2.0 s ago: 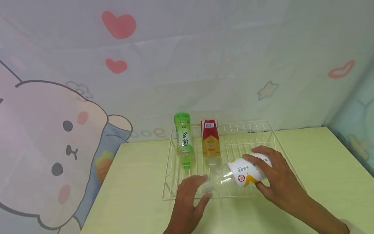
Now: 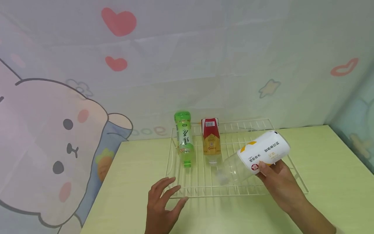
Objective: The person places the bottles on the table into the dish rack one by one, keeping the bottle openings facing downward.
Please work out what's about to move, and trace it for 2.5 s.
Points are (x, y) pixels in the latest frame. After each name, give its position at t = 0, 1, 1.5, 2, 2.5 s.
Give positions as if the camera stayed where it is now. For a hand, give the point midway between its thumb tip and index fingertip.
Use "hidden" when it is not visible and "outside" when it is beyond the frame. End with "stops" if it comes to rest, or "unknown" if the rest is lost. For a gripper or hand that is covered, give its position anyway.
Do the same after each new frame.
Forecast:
clear bottle with white label: (254, 158) (250, 135) (247, 137) (243, 138) (240, 138)
left hand: (183, 188) (173, 193) stops
right hand: (253, 154) (245, 133) (243, 133) (242, 130) (238, 129)

